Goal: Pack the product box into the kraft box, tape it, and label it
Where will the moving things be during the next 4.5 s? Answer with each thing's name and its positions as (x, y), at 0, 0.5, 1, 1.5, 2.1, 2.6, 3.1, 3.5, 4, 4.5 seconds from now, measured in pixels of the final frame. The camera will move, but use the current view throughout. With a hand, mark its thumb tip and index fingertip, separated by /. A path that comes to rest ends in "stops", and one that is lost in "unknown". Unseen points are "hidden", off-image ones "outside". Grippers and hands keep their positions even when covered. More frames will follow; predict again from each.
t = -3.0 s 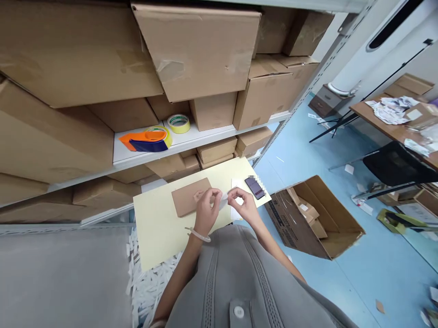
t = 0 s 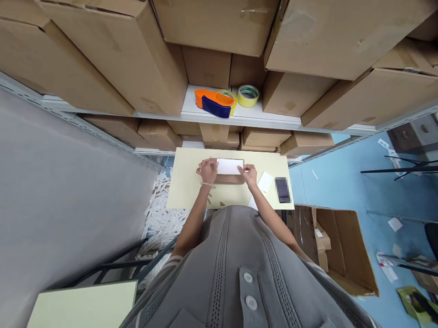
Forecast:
flat brown kraft box: (229, 175) (229, 175) (229, 175) (229, 175) (229, 175) (229, 175) (229, 175) (226, 170) (229, 168) (238, 172)
left hand: (217, 163)/(217, 166) (215, 166)/(215, 167) (216, 167)/(216, 168) (215, 163)/(206, 161) (216, 176)/(205, 170) (216, 168)/(206, 166) (213, 164)/(205, 164) unknown
right hand: (239, 167)/(243, 171) (235, 168)/(237, 171) (235, 169)/(238, 171) (238, 173)/(246, 171) (238, 163)/(244, 164) (238, 166)/(245, 167) (238, 173)/(244, 172) (244, 168)/(243, 170) (252, 165)/(248, 167) (263, 169)/(257, 168)

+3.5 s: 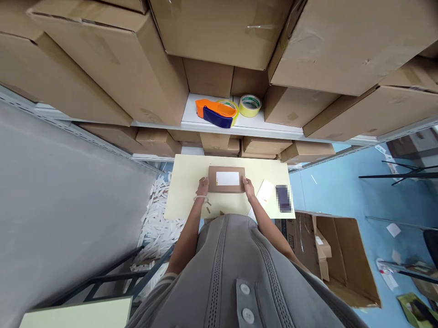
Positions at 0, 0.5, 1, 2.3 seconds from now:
flat brown kraft box: (227, 179) (229, 177) (234, 180) (235, 253)
white shipping label: (227, 179) (230, 177) (239, 181) (246, 273)
right hand: (245, 178)/(244, 179) (254, 176)/(249, 176) (266, 182)/(259, 179) (287, 284)/(273, 265)

